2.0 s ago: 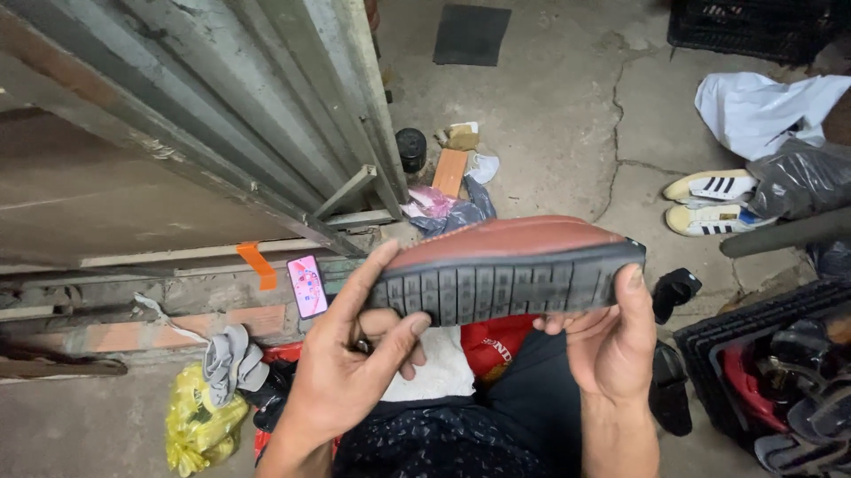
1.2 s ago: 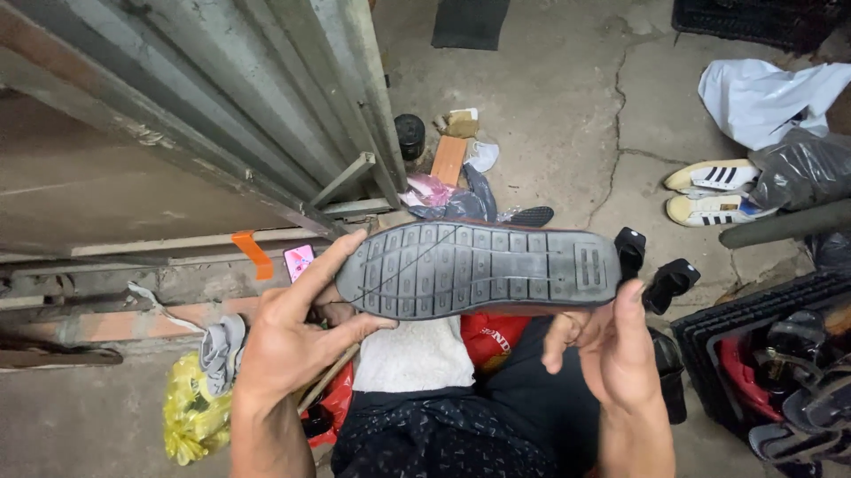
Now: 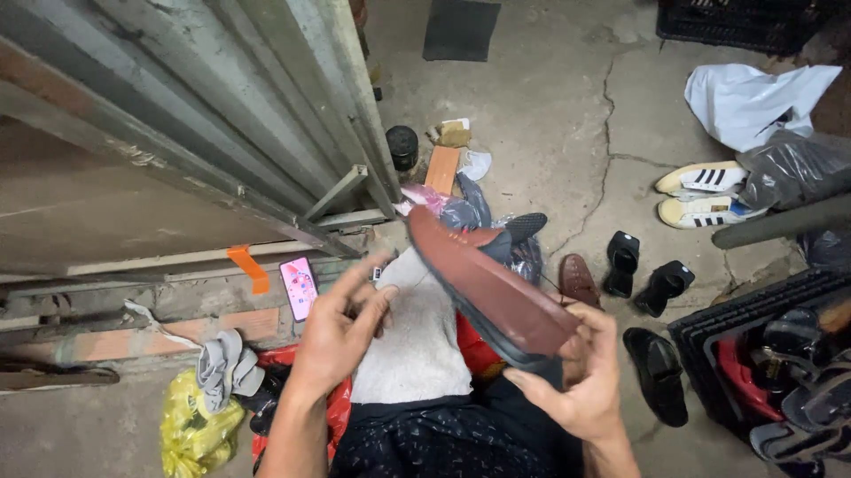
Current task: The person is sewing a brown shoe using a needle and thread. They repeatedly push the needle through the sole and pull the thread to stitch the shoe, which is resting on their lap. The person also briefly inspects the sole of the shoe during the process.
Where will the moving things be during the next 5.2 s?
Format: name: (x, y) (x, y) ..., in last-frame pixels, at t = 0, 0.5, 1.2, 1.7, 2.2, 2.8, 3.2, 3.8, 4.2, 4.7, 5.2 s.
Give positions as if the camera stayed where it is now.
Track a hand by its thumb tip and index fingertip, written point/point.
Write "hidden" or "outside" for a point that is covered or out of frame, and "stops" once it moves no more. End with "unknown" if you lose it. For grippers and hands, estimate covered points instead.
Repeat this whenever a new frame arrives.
brown leather loafer: (492, 289) (452, 280) (460, 296) (527, 344) (491, 385) (517, 390) (519, 388) (496, 374) (493, 374) (491, 372) (498, 371)
sewing awl needle: (376, 276) hidden hidden hidden (388, 365) (503, 397) (520, 386) (476, 369) (481, 374) hidden hidden
left hand: (391, 297)/(388, 249) (416, 303)/(466, 295) (447, 324)/(449, 287) (476, 376)/(468, 389) (410, 360)/(397, 334) (474, 420)/(488, 399) (491, 405)/(511, 386) (449, 389)/(467, 372) (448, 393)/(478, 371) (460, 388)/(493, 373) (479, 384)/(508, 378)
right hand: (514, 375)/(565, 313) (466, 382)/(479, 371) (529, 396)/(521, 364) (540, 384)/(531, 357) (497, 409)/(494, 380) (531, 425)/(523, 405) (528, 422)/(520, 401) (482, 397)/(501, 411) (483, 400)/(487, 403) (480, 401)/(486, 403) (488, 398)/(495, 384)

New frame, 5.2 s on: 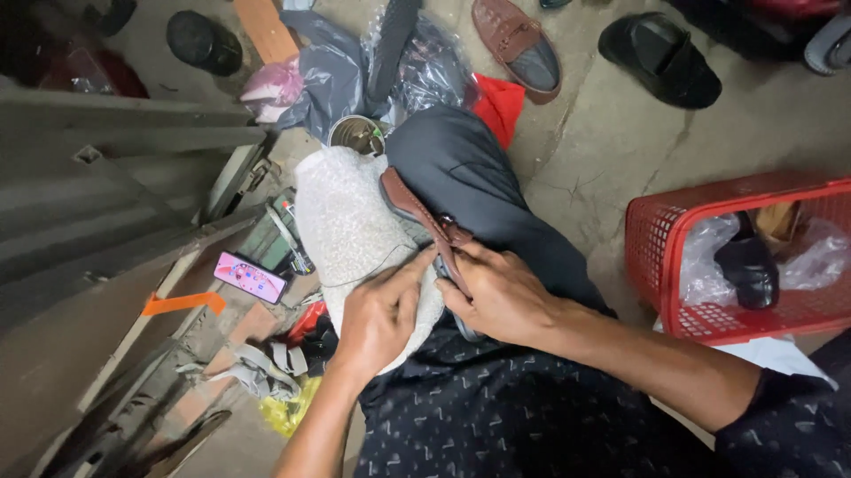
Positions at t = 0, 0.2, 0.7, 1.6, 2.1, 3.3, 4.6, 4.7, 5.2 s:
brown leather loafer: (433, 243) (429, 243) (413, 260) (385, 265) (400, 257) (426, 254) (429, 249) stops
sewing awl needle: hidden hidden (367, 267) (335, 278) (354, 268) (380, 265) (387, 252) (384, 253) (369, 255)
left hand: (412, 283)/(440, 251) (411, 284)/(434, 261) (358, 288)/(368, 270) (327, 290)/(339, 275) (344, 280)/(356, 268) (363, 284)/(382, 264) (390, 260)/(372, 272) (388, 258)/(359, 283) (344, 288)/(336, 323)
right hand: (435, 284)/(443, 255) (426, 294)/(438, 257) (473, 262)/(465, 259) (473, 296)/(458, 283) (426, 272)/(438, 280) (431, 246)/(408, 237) (449, 240)/(427, 246) (445, 242)/(420, 248) (477, 252)/(448, 247)

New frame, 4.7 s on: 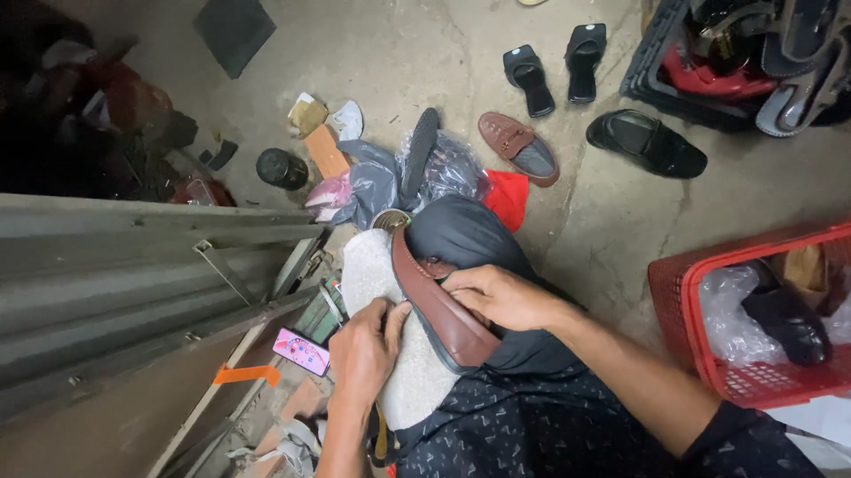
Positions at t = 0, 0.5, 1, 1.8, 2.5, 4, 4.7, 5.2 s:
sewing awl needle: (404, 303) (392, 304) (380, 306) (362, 338) (344, 368) (395, 331) (398, 320) (401, 313)
dark sewing thread: hidden (392, 319) (391, 306) (404, 320) (381, 331) (395, 319) (393, 308) (400, 300)
left hand: (407, 307)/(386, 330) (374, 335)/(368, 369) (387, 316)/(385, 303) (410, 336)/(398, 370) (334, 396)/(343, 386) (396, 342)/(387, 319) (371, 308)/(364, 277) (402, 317)/(381, 290)
right hand: (452, 292)/(434, 299) (480, 300)/(457, 299) (449, 359)/(456, 275) (442, 315)/(441, 260) (468, 299)/(447, 281) (480, 298)/(471, 273) (482, 292)/(502, 306) (484, 292)/(504, 308)

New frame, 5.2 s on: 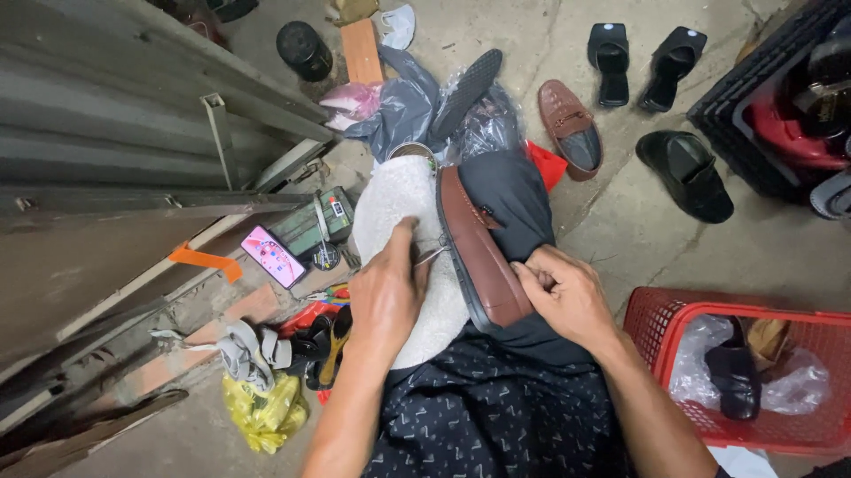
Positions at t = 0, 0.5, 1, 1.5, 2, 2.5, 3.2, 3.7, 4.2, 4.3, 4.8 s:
sewing awl needle: (427, 258) (421, 258) (421, 262) (421, 266) hidden hidden (434, 295) (446, 265) (437, 258) (437, 259) (458, 251)
dark sewing thread: (440, 244) (433, 248) (402, 259) (432, 246) (453, 264) (428, 262) (406, 265) stops
left hand: (427, 262)/(414, 226) (413, 290)/(414, 227) (182, 383)/(180, 383) (430, 268)/(423, 230) (442, 274)/(452, 259) (401, 290)/(407, 275) (411, 341)/(416, 313) (424, 301)/(437, 275) (415, 292)/(428, 265) (411, 292)/(428, 266) (436, 283)/(462, 263)
right hand: (521, 266)/(536, 288) (526, 265)/(534, 286) (575, 248)/(587, 269) (575, 228)/(565, 245) (597, 258)/(592, 270) (483, 286)/(484, 250) (526, 287)/(512, 243) (491, 273)/(486, 241) (474, 273)/(463, 250) (467, 281)/(462, 264) (475, 277)/(486, 278)

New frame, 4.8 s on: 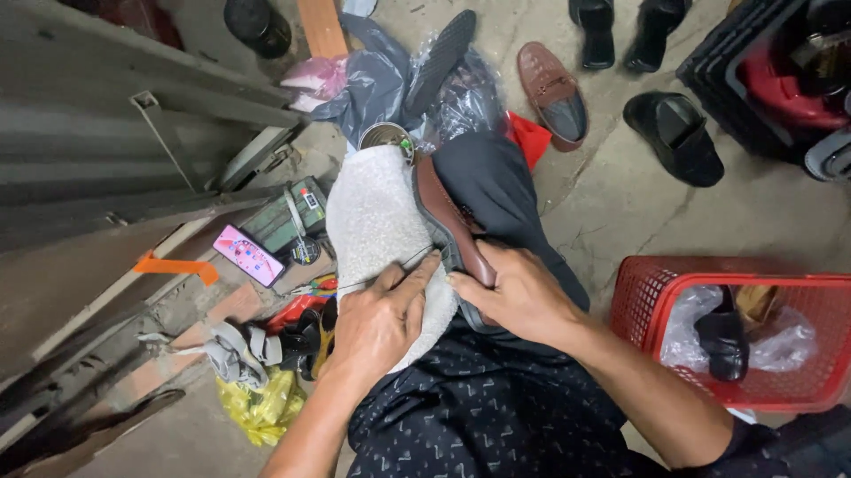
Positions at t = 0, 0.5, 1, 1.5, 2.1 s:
brown leather loafer: (452, 236) (451, 233) (451, 240) (425, 256) (434, 253)
sewing awl needle: (437, 251) (418, 253) (397, 255) (376, 256) (387, 258)
dark sewing thread: (399, 264) (399, 264) (388, 271) (376, 278) (379, 282)
left hand: (416, 288)/(442, 263) (430, 275)/(456, 252) (432, 271)/(456, 247) (370, 261)/(375, 272) (381, 266)/(380, 272)
right hand: (457, 278)/(469, 276) (455, 272)/(473, 251) (448, 288)/(471, 261) (517, 248)/(513, 233) (543, 296)/(528, 298)

